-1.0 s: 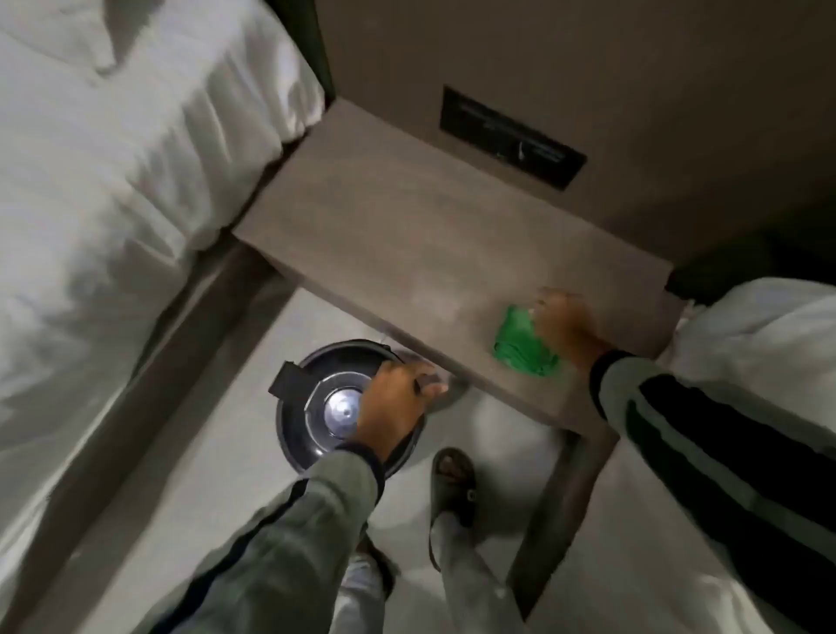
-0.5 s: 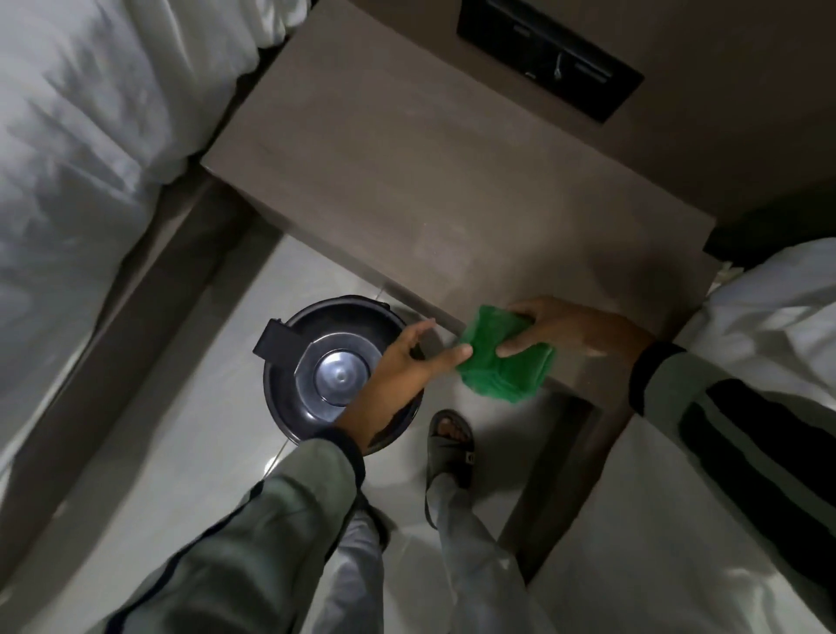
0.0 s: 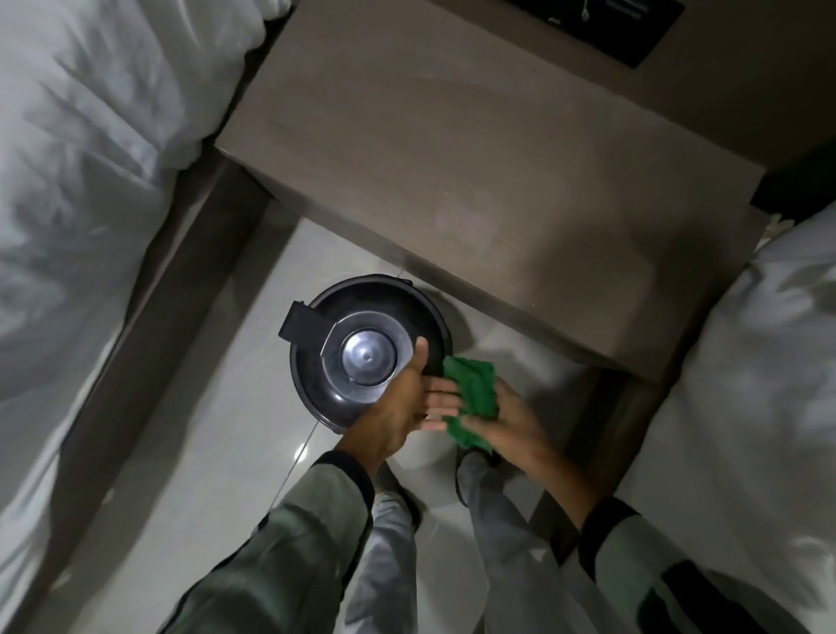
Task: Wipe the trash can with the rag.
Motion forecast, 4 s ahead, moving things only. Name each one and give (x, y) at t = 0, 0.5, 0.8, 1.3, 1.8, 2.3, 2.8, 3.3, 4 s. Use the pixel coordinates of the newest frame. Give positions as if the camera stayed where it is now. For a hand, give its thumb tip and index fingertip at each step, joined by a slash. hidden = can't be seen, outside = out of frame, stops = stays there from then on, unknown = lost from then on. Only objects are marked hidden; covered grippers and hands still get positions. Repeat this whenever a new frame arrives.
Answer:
green rag: (470, 400) (509, 419) (444, 366) (403, 338) (392, 328) (368, 325) (342, 317) (314, 315) (377, 380)
black pedal trash can: (368, 354) (368, 354) (343, 357) (314, 365) (315, 361) (318, 349) (308, 329) (306, 312) (326, 304)
left hand: (429, 339)/(462, 392) (442, 389)/(436, 328) (378, 388)/(331, 325) (312, 408)/(273, 334) (310, 430)/(284, 357) (316, 375)/(268, 310) (303, 314)/(254, 280) (289, 323)/(258, 271) (354, 339)/(344, 290)
right hand: (463, 427)/(469, 387) (511, 426)/(512, 409) (450, 398)/(458, 351) (405, 366)/(411, 332) (404, 343)/(397, 323) (388, 350)/(369, 315) (355, 343)/(341, 307) (322, 347)/(316, 307) (381, 381)/(384, 364)

